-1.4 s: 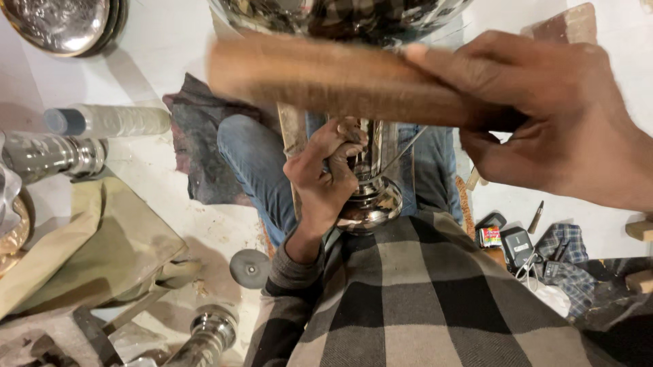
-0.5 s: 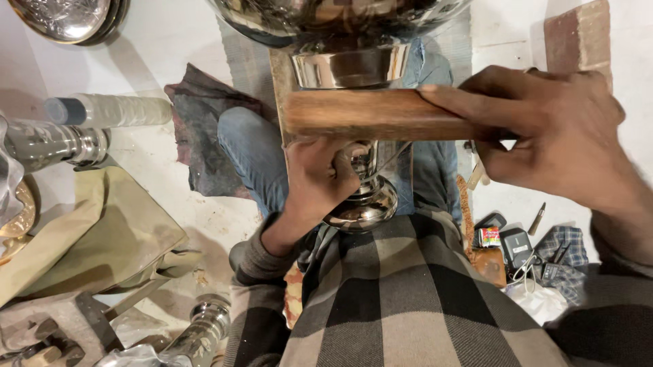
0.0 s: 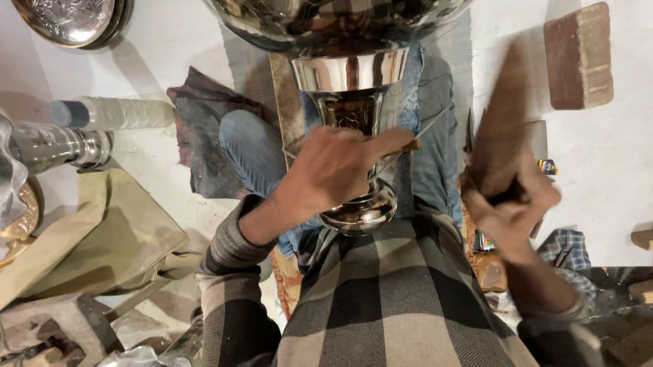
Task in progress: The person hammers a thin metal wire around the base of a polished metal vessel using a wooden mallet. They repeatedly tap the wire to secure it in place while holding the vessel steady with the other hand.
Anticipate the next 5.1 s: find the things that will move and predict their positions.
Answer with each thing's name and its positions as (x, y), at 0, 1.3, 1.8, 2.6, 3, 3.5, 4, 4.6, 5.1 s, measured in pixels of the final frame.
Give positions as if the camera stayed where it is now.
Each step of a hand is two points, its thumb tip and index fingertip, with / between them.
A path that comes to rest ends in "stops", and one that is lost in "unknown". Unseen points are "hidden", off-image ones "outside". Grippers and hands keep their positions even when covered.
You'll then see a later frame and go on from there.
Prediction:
wooden mallet stick: (504, 122) (370, 110) (369, 92) (434, 119) (393, 101) (474, 53) (549, 8) (473, 105) (349, 86)
small metal chisel: (410, 146) hidden (337, 139) (374, 145) (307, 157) (239, 192) (259, 145) (335, 138) (336, 137)
large polished metal vase: (350, 71) (350, 71) (350, 71) (350, 71) (350, 71) (354, 67) (356, 64) (313, 71) (313, 71)
left hand: (364, 143)/(402, 134) (335, 159)/(347, 133) (334, 149)/(337, 126) (340, 165)/(366, 137) (310, 143)/(313, 134) (250, 178)/(233, 173) (275, 150)/(259, 133) (335, 144)/(339, 139) (331, 144)/(339, 129)
right hand: (470, 187)/(498, 137) (470, 134)/(424, 81) (479, 126)/(422, 65) (485, 152)/(478, 109) (457, 127)/(449, 77) unknown

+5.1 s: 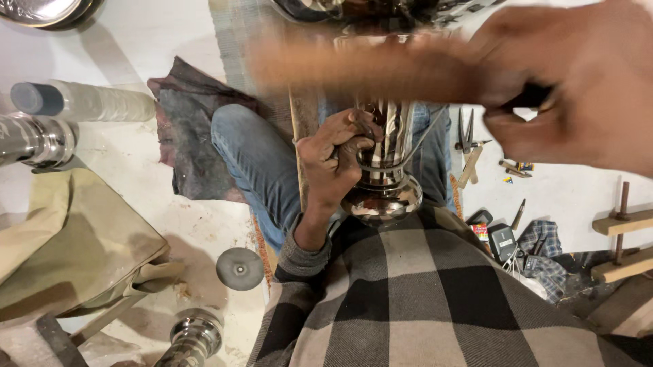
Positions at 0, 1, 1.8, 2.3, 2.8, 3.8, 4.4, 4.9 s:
wooden mallet stick: (388, 69) (363, 62) (456, 148) (474, 132) (382, 72) (485, 154) (432, 73) (444, 60)
small metal chisel: (361, 125) (361, 121) hidden hidden (368, 132) (377, 88) (379, 89) hidden
large polished metal vase: (383, 33) (383, 33) (383, 33) (383, 33) (383, 33) (382, 55) outside outside
left hand: (354, 132)/(366, 116) (356, 129)/(366, 116) (368, 153)/(403, 135) (365, 148)/(401, 128) (363, 131)/(367, 126) (375, 95)/(369, 68) (366, 103)/(372, 70) (368, 119)/(383, 75)
right hand: (502, 108)/(434, 56) (484, 109)/(403, 57) (503, 178)/(515, 148) (535, 179)/(526, 130) (495, 106)/(431, 58) (426, 168)/(443, 162) (491, 134)/(511, 77) (547, 105)/(524, 42)

